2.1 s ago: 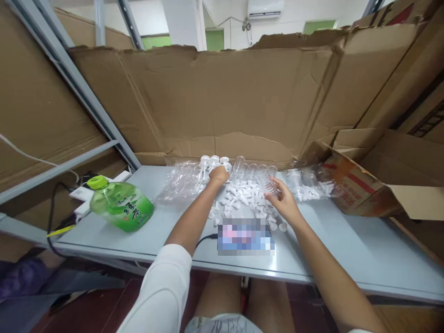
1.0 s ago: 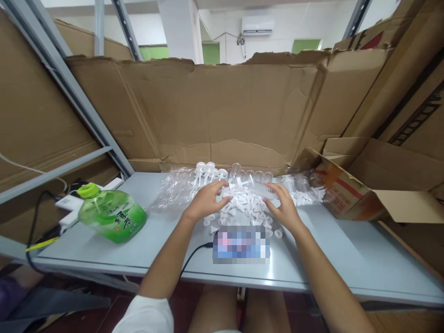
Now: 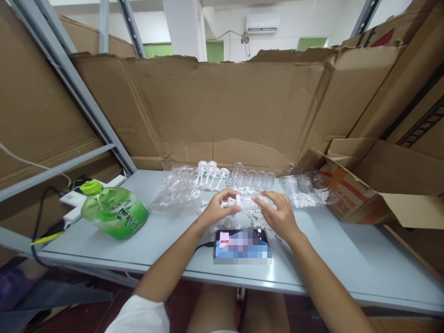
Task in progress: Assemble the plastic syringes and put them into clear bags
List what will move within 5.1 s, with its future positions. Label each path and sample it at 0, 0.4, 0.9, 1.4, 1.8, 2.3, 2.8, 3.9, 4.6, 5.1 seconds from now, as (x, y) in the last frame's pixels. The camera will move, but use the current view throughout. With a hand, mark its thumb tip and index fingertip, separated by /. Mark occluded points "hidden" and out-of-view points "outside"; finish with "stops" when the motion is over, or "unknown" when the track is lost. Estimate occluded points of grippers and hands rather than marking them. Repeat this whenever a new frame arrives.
clear syringe barrel: (250, 202) (250, 203) (252, 212) (246, 217) (237, 227) (269, 196) (275, 189) (254, 202) (250, 201) (251, 196)
white syringe plunger with cap: (235, 201) (236, 202) (236, 210) (231, 212) (223, 220) (262, 177) (282, 175) (271, 199) (267, 203) (267, 201)
white syringe nozzle tip: hidden hidden hidden hidden hidden hidden (205, 187) (240, 205) (232, 201) (235, 191)
left hand: (241, 208)/(239, 196) (242, 210)/(241, 197) (239, 218)/(243, 203) (230, 204)/(229, 180) (215, 182)/(217, 178) (225, 202)/(227, 196) (209, 191)/(207, 185) (240, 211)/(248, 208) (235, 205)/(244, 195) (169, 203)/(171, 193)
right hand: (266, 205)/(252, 198) (264, 207)/(253, 199) (255, 222)/(249, 203) (248, 221)/(244, 216) (243, 230)/(238, 226) (272, 197)/(269, 193) (276, 194)/(272, 188) (257, 207)/(269, 190) (287, 193)/(260, 187) (287, 199)/(265, 185)

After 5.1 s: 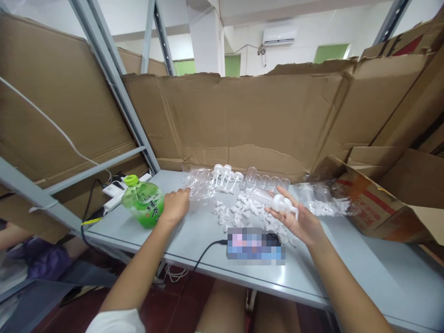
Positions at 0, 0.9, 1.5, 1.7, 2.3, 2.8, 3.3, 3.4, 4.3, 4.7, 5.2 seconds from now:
clear syringe barrel: (265, 198) (256, 202) (256, 205) (257, 205) (262, 206) (243, 231) (250, 220) (254, 219) (272, 206) (275, 206) (278, 207)
white syringe plunger with cap: (282, 203) (273, 209) (273, 212) (274, 213) (282, 219) (261, 241) (263, 233) (265, 232) hidden hidden (284, 205)
white syringe nozzle tip: (250, 192) (242, 196) (242, 198) (242, 198) (243, 193) (228, 221) hidden hidden hidden hidden hidden
clear plastic bag: (197, 188) (193, 193) (195, 195) (193, 194) (208, 195) (224, 214) (239, 194) (247, 191) (269, 200) (274, 202) (277, 203)
left hand: (189, 200)/(191, 191) (200, 216)/(203, 210) (204, 217)/(201, 216) (201, 211)/(201, 209) (214, 212)/(219, 212) (216, 217)/(218, 215) (239, 209)/(244, 208) (244, 204)/(250, 203) (268, 192)/(273, 195) (275, 178)/(280, 184) (281, 175)/(288, 178)
right hand: (301, 203)/(279, 189) (289, 209)/(269, 197) (289, 214)/(267, 200) (290, 215)/(268, 200) (309, 232)/(276, 202) (277, 254)/(251, 227) (267, 253)/(256, 218) (267, 255)/(258, 217) (278, 219)/(275, 204) (276, 226)/(268, 207) (279, 213)/(278, 190)

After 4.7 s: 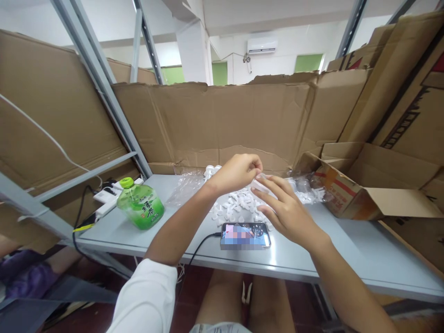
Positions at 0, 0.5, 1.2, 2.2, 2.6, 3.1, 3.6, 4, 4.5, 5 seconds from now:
clear syringe barrel: (257, 194) (260, 193) (275, 212) (276, 228) (260, 236) (263, 219) (268, 212) (283, 214) (308, 210) (306, 211)
white syringe plunger with cap: hidden (264, 191) (267, 198) (266, 217) (258, 218) (266, 201) (253, 222) (269, 230) (317, 194) (314, 197)
clear plastic bag: (257, 190) (260, 191) (269, 199) (269, 213) (262, 214) (270, 196) (281, 202) (288, 203) (318, 181) (312, 185)
left hand: (256, 170)/(261, 174) (261, 166)/(266, 169) (255, 177)/(259, 178) (251, 205)/(266, 205) (260, 188)/(263, 186) (263, 217)/(264, 202) (274, 196)/(275, 202) (279, 191)/(283, 199) (228, 218)/(234, 211) (231, 218)/(234, 212)
right hand: (258, 208)/(251, 194) (262, 199)/(260, 180) (271, 199)/(282, 194) (285, 207)/(287, 183) (268, 225)/(265, 196) (281, 203)/(276, 192) (283, 214)/(265, 203) (291, 209)/(278, 202) (303, 205)/(310, 195) (302, 206)/(308, 197)

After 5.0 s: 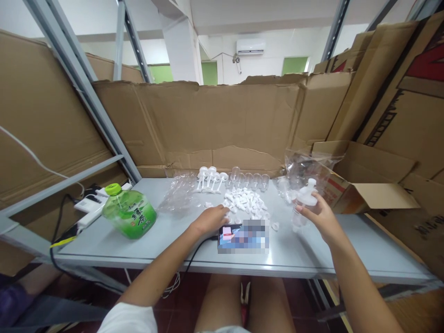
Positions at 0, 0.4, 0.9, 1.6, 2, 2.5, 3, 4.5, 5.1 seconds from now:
clear syringe barrel: (301, 209) (300, 207) (294, 205) (290, 213) (274, 223) (273, 224) (272, 227) (302, 207) (300, 215)
white syringe plunger with cap: (308, 194) (306, 194) (295, 197) (291, 210) (281, 220) (278, 220) (278, 218) (307, 191) (302, 206)
clear plastic bag: (306, 183) (302, 184) (289, 192) (284, 201) (264, 213) (261, 214) (260, 217) (300, 186) (294, 198)
small white plastic nozzles: hidden hidden (231, 215) (231, 209) (239, 188) (244, 195) (264, 224) (286, 220) hidden
small white plastic nozzles: hidden hidden hidden hidden hidden hidden hidden (258, 213) (250, 198)
left hand: (228, 220)/(231, 213) (233, 219)/(230, 216) (232, 217)/(232, 212) (231, 210)/(234, 208) (241, 189)/(242, 185) (250, 201)/(245, 193) (251, 202)/(258, 200) (256, 219)/(259, 215) (253, 204)/(254, 199)
right hand: (297, 204)/(302, 194) (297, 202)/(300, 193) (291, 209)/(292, 195) (292, 222)/(286, 205) (286, 234)/(275, 219) (282, 234)/(270, 218) (281, 233)/(272, 217) (301, 203)/(301, 191) (300, 217)/(298, 201)

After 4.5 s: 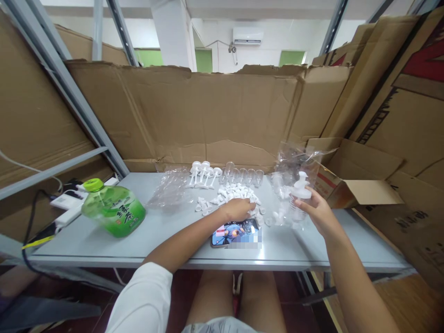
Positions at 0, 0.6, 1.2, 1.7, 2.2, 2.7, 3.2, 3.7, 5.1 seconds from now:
clear syringe barrel: (296, 203) (293, 212) (277, 219) (274, 220) (272, 219) (273, 217) (276, 213) (288, 205) (239, 183)
white syringe plunger with cap: (301, 188) (296, 202) (282, 213) (279, 214) (276, 213) (278, 210) (280, 205) (290, 191) (246, 167)
clear plastic bag: (294, 182) (288, 194) (267, 207) (263, 208) (260, 208) (264, 205) (271, 200) (280, 187) (242, 172)
small white plastic nozzles: (280, 216) hidden hidden hidden hidden hidden hidden hidden (231, 202)
small white plastic nozzles: (252, 209) (244, 194) (244, 198) (245, 197) (249, 202) (261, 211) hidden hidden hidden
left hand: (249, 215)/(253, 211) (247, 200)/(248, 195) (242, 205)/(246, 196) (241, 200)/(249, 196) (243, 192)/(250, 194) (255, 189)/(261, 190) (258, 184)/(260, 188) (242, 187)/(247, 181) (241, 156)/(243, 161)
right hand: (295, 200)/(295, 187) (293, 213)/(292, 198) (282, 226)/(276, 210) (280, 227)/(274, 210) (277, 226)/(271, 208) (277, 223)/(272, 205) (278, 219)/(275, 203) (284, 204)/(286, 188) (263, 180)/(261, 168)

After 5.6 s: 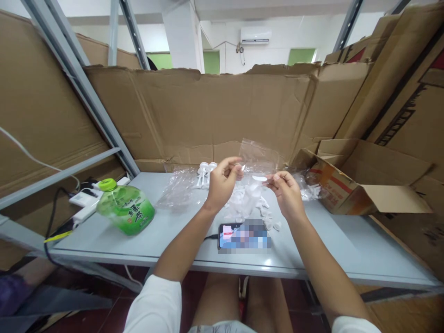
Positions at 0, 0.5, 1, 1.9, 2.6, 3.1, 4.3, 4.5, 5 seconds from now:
clear syringe barrel: (251, 199) (262, 199) (258, 205) (256, 210) (264, 203) (273, 193) (272, 205) (273, 207) (269, 212)
white syringe plunger with cap: (258, 179) (264, 181) (258, 192) (259, 189) (268, 181) (273, 175) (277, 187) (277, 188) (271, 192)
clear plastic bag: (253, 182) (257, 189) (255, 202) (253, 214) (264, 204) (278, 190) (278, 196) (280, 198) (269, 205)
small white plastic nozzles: (237, 213) hidden hidden (236, 229) (265, 222) (283, 217) (287, 220) (290, 223) (281, 225)
left hand: (241, 166)/(241, 162) (247, 183)/(249, 173) (240, 190)/(246, 183) (242, 174)/(242, 177) (277, 159)/(272, 161) (265, 167)/(252, 151) (268, 183)/(261, 185) (265, 182)/(260, 185) (265, 190)/(265, 183)
right hand: (275, 176)/(276, 179) (279, 180)/(274, 175) (268, 192)/(264, 184) (272, 181)/(272, 181) (263, 190)/(268, 168) (283, 190)/(286, 173) (291, 184)/(294, 187) (292, 183)/(296, 186) (280, 186)/(284, 186)

